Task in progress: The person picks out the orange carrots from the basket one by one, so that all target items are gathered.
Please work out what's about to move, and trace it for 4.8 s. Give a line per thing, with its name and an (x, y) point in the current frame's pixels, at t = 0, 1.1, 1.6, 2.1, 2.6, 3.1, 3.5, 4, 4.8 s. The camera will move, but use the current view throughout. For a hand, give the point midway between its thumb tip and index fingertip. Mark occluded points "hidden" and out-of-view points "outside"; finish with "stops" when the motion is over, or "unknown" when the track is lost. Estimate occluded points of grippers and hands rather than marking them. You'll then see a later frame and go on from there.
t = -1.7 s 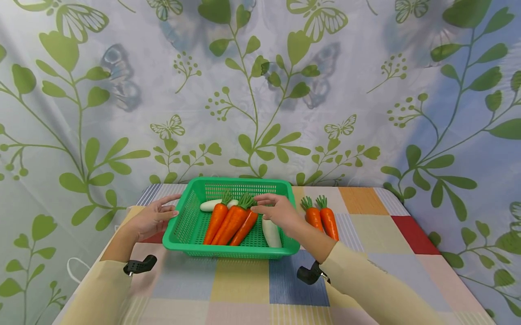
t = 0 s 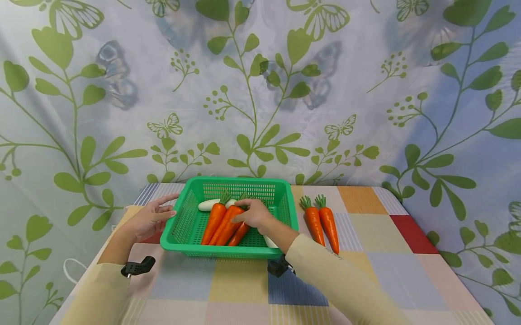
orange carrot with green top: (230, 226) (238, 219) (250, 214) (262, 204) (272, 199) (289, 198) (311, 199) (332, 209) (344, 219)
right hand: (235, 214) (245, 205) (257, 196) (272, 188) (286, 184) (306, 181) (329, 184) (347, 192) (349, 202)

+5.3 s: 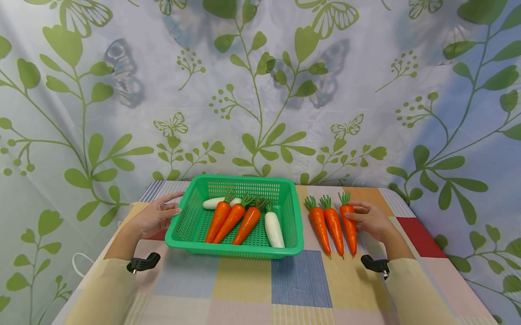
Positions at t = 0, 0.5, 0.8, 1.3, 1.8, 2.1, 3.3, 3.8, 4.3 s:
right hand: (350, 209) (348, 212) (348, 212) (348, 212) (347, 212) (348, 212) (333, 199) (311, 198) (296, 195)

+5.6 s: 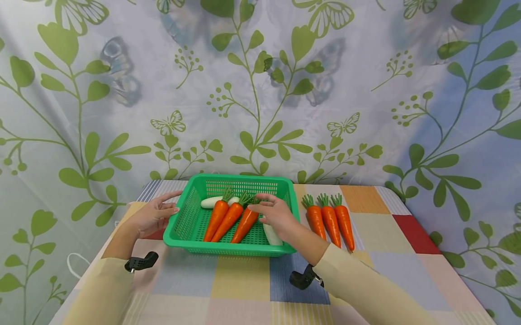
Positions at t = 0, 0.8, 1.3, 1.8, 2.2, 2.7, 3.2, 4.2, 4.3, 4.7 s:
orange carrot with green top: (245, 224) (245, 224) (243, 225) (242, 225) (240, 226) (239, 227) (234, 228) (243, 223) (244, 222) (247, 219)
right hand: (254, 201) (250, 206) (246, 210) (246, 213) (246, 215) (244, 217) (242, 218) (248, 211) (248, 210) (251, 204)

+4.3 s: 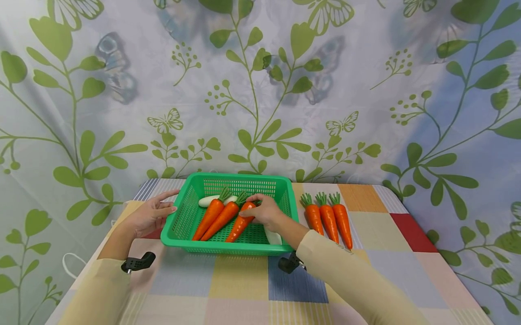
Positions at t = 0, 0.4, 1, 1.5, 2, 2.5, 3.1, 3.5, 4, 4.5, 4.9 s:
orange carrot with green top: (242, 221) (246, 218) (256, 210) (268, 203) (288, 198) (311, 201) (334, 210) (346, 214) (356, 218) stops
right hand: (246, 209) (250, 202) (260, 193) (277, 185) (298, 179) (321, 183) (344, 192) (355, 196) (363, 201) (360, 205) (359, 206)

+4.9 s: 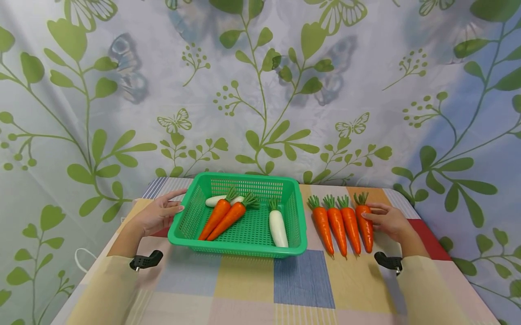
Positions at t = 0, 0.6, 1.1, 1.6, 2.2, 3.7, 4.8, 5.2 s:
right hand: (368, 210) (366, 212) (367, 211) (369, 209) (369, 210) (313, 192) (264, 197) (255, 193)

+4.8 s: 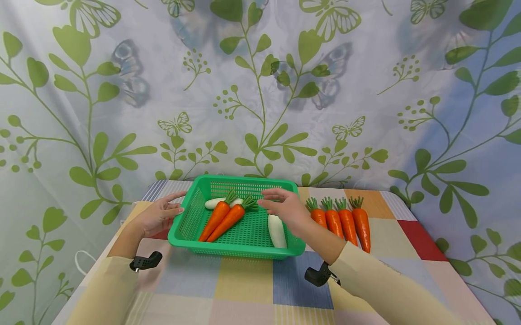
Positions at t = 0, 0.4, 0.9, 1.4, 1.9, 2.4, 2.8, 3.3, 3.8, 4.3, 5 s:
orange carrot with green top: (229, 221) (229, 221) (229, 221) (229, 221) (229, 221) (229, 221) (229, 221) (229, 221) (229, 221) (234, 221) (242, 213)
right hand: (263, 198) (255, 194) (244, 198) (240, 203) (237, 201) (240, 203) (239, 205) (237, 207) (235, 209) (239, 207) (247, 200)

